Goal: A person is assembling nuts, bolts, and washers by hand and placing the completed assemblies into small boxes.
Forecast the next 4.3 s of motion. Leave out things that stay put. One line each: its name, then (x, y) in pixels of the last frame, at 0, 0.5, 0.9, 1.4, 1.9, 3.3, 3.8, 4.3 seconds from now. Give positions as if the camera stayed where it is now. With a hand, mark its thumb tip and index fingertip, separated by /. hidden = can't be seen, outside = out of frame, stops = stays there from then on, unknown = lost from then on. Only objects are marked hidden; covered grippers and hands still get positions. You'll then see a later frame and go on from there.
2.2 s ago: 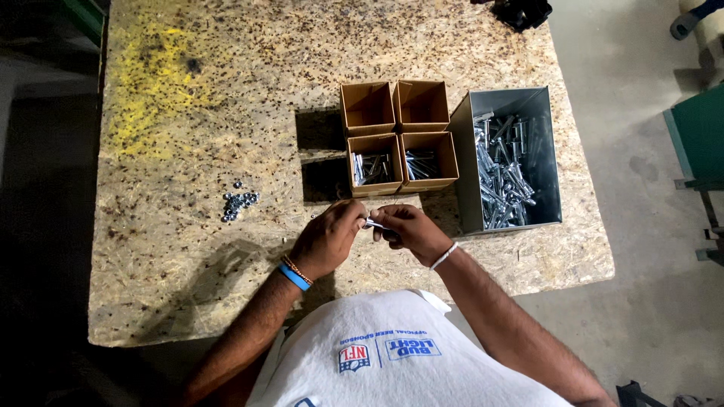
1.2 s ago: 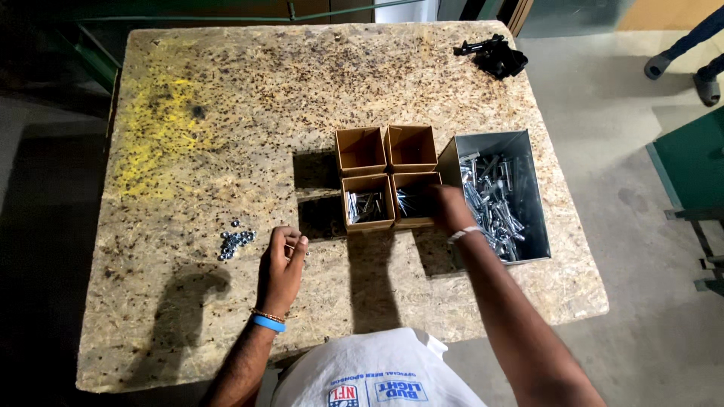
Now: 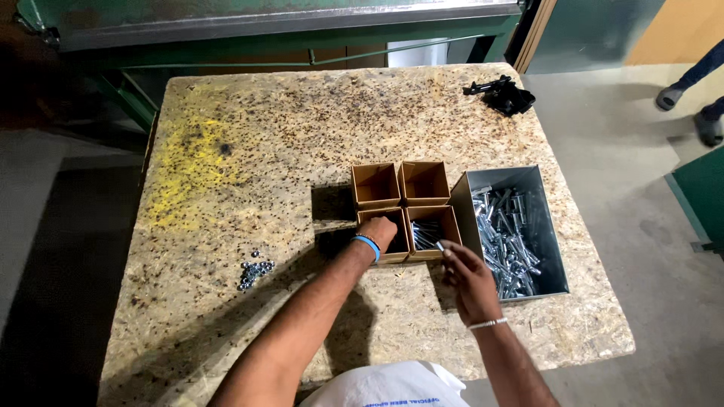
silver bolt: (442, 248) (418, 257) (370, 284) (359, 301) (366, 288) (393, 273) stops
metal anchor sleeve: hidden (382, 253) (342, 296) (336, 306) (370, 289) (401, 274) stops
left hand: (380, 237)/(383, 239) (384, 243)/(384, 241) (335, 288)/(351, 282) (352, 304)/(355, 298) (279, 267)/(286, 258) (376, 274)/(376, 261) stops
right hand: (447, 254)/(445, 245) (424, 261)/(419, 255) (374, 288)/(369, 282) (368, 292)/(363, 297) (369, 283)/(364, 280) (380, 276)/(385, 269) stops

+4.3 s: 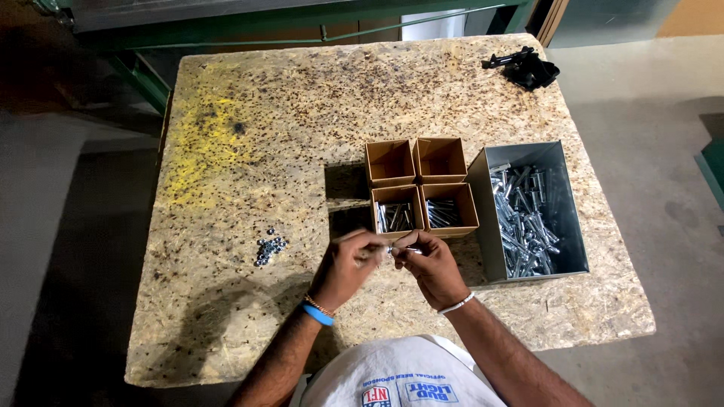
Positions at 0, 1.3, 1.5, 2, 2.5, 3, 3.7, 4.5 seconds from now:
silver bolt: (406, 250) (399, 252) (396, 257) (393, 258) (397, 253) stops
metal anchor sleeve: (414, 251) (406, 253) (404, 257) (401, 258) (404, 254) (408, 254) (409, 253) (404, 260)
silver hex nut: (389, 250) (383, 250) (379, 254) (374, 257) hidden hidden hidden hidden
flat metal washer: hidden hidden hidden hidden hidden hidden (356, 255) (386, 245)
left hand: (384, 253)/(389, 243) (388, 262)/(385, 238) (375, 250)/(375, 266) (375, 262)/(370, 244) (323, 254)/(325, 254) (361, 247)/(351, 237) (360, 259)/(356, 257) (384, 253)/(389, 239)

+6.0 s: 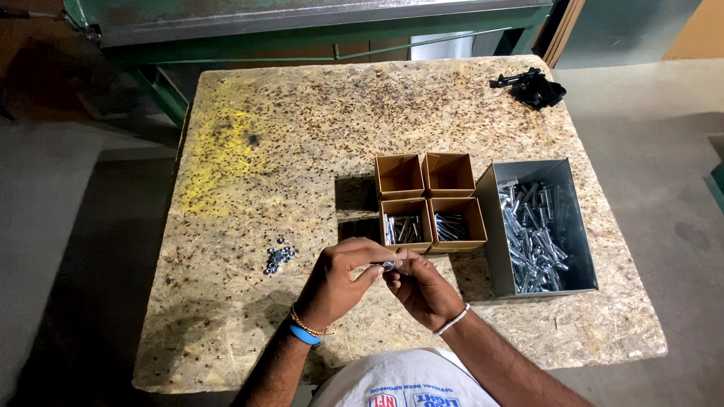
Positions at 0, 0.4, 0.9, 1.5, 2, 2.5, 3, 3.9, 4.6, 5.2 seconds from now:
silver bolt: (399, 269) (398, 267) (421, 255) (415, 261) (405, 263) (405, 263) (402, 265) (400, 261) (400, 265) (526, 239)
metal anchor sleeve: (404, 272) (404, 272) (425, 259) (420, 265) hidden hidden hidden hidden hidden (529, 243)
silver hex nut: hidden hidden (350, 279) (352, 276) (394, 261) (394, 261) (393, 263) (390, 260) (391, 264) (521, 234)
flat metal washer: (388, 266) (388, 262) (412, 247) (407, 253) (399, 260) (398, 261) (395, 263) (393, 259) (393, 264) (521, 235)
left hand: (383, 267)/(396, 258) (386, 274)/(397, 251) (320, 280)/(316, 273) (359, 293)/(353, 295) (393, 266)/(398, 250) (392, 266)/(394, 253) (393, 272)/(404, 247) (388, 264)/(388, 256) (385, 267)/(392, 261) (390, 272)/(391, 259)
right hand: (394, 264)/(395, 261) (393, 262)/(394, 262) (414, 251)/(416, 249) (418, 253)/(416, 258) (404, 262)/(405, 259) (403, 264)/(405, 258) (401, 263)/(404, 259) (395, 263)/(399, 260) (396, 265)/(398, 262) (516, 237)/(528, 243)

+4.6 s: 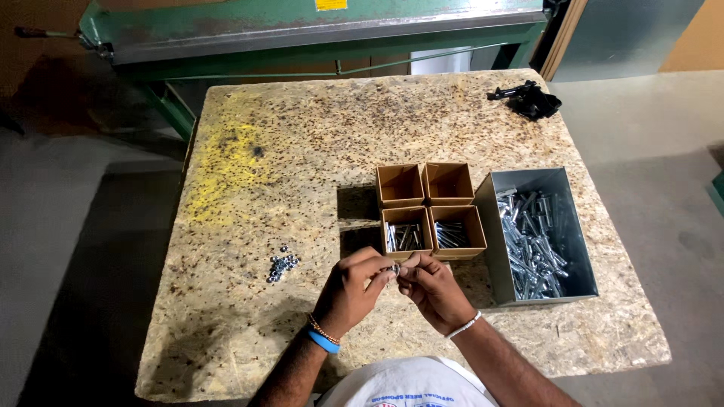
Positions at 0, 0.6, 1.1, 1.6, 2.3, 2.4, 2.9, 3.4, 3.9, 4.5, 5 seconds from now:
silver bolt: (404, 271) (527, 246) hidden hidden hidden hidden hidden hidden hidden hidden hidden
silver hex nut: (395, 269) (522, 240) hidden hidden hidden hidden hidden hidden hidden hidden hidden
flat metal washer: (397, 270) (523, 242) hidden hidden hidden hidden hidden hidden hidden hidden hidden
silver bolt: hidden hidden hidden hidden (460, 282) (466, 287) (462, 269) (414, 266) (388, 301) (415, 286) (417, 288)
metal anchor sleeve: hidden hidden hidden hidden hidden hidden (410, 231) (377, 267) (377, 301) (420, 289) (421, 292)
left hand: (389, 273)/(396, 266) (394, 277)/(395, 265) (379, 268)/(381, 266) (372, 263)/(372, 260) (405, 234)/(409, 236) (408, 232)/(413, 236) (400, 228)/(399, 229) (369, 276)/(368, 265) (393, 309)/(385, 296) (357, 255)/(359, 238) (355, 252)/(354, 246)
right hand: (400, 272)/(401, 269) (518, 244)/(530, 249) (455, 237)/(454, 227) (442, 224)/(439, 216) (464, 275)/(455, 273) (466, 281)/(464, 283) (468, 270)/(459, 266) (415, 269)/(414, 268) (386, 295)/(382, 300) (415, 280)/(413, 280) (418, 283)/(417, 283)

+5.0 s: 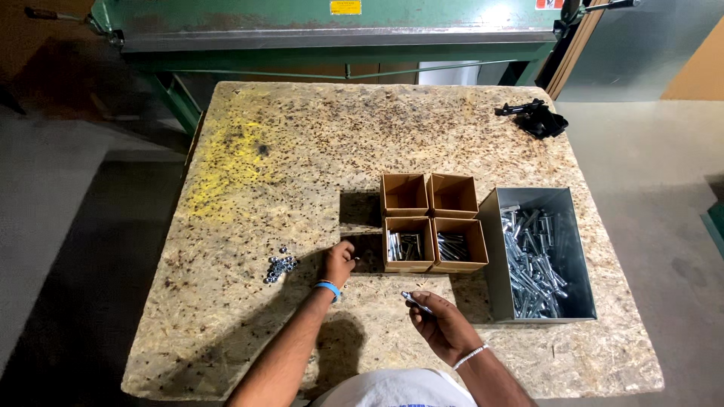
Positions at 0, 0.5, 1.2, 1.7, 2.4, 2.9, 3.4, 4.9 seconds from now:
silver bolt: (415, 303) (394, 300) (390, 302) (398, 308) (396, 308) (395, 304) (390, 307) (412, 321)
metal anchor sleeve: (420, 306) (399, 305) (396, 306) (402, 312) (402, 312) (398, 312) (394, 312) (415, 323)
flat metal washer: (354, 259) (380, 291) (383, 297) (391, 303) (387, 302) (387, 299) (382, 301) (406, 316)
silver hex nut: hidden hidden hidden hidden (384, 303) (383, 301) (381, 301) (401, 314)
left hand: (353, 260)/(353, 255) (377, 296)/(375, 290) (287, 274)/(297, 260) (305, 268)/(306, 262) (393, 310)/(384, 298) (392, 308)/(386, 299) (374, 311)/(391, 289) (402, 308)/(406, 307)
right hand: (417, 298)/(415, 298) (393, 295)/(391, 296) (390, 298)/(392, 300) (396, 305)/(398, 305) (394, 305)/(393, 305) (392, 302)/(390, 308) (390, 303)/(388, 303) (410, 322)/(409, 328)

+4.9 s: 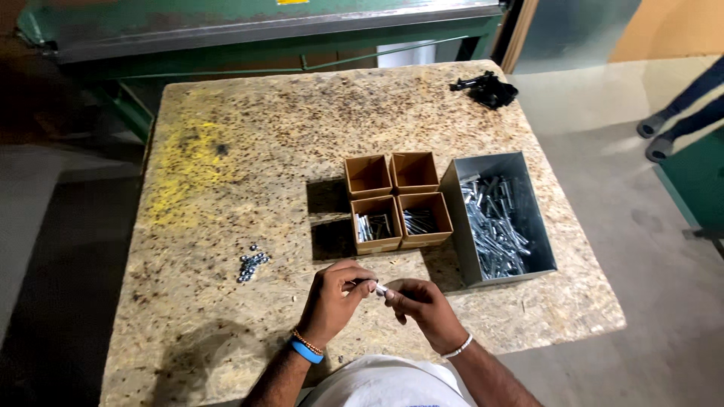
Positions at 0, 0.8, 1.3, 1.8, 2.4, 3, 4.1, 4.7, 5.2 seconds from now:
silver bolt: (387, 293) (501, 219) hidden hidden hidden hidden hidden hidden hidden
silver bolt: hidden hidden hidden (434, 205) (446, 282) (416, 272) (385, 313) (389, 293) (380, 284)
metal anchor sleeve: hidden hidden hidden hidden hidden (361, 255) (374, 312) (392, 297) (384, 289)
left hand: (375, 282)/(379, 280) (343, 279)/(346, 276) (329, 288)/(331, 287) (378, 237)/(380, 231) (378, 217)/(380, 220) (356, 262)/(355, 252) (383, 319)/(379, 308) (334, 254)/(333, 254) (359, 270)/(364, 262)
right hand: (386, 295)/(385, 301) (489, 213)/(497, 205) (420, 210)/(415, 215) (430, 212)/(440, 204) (446, 291)/(442, 285) (417, 273)/(410, 266) (378, 294)/(376, 306) (393, 291)/(395, 295) (384, 280)/(386, 283)

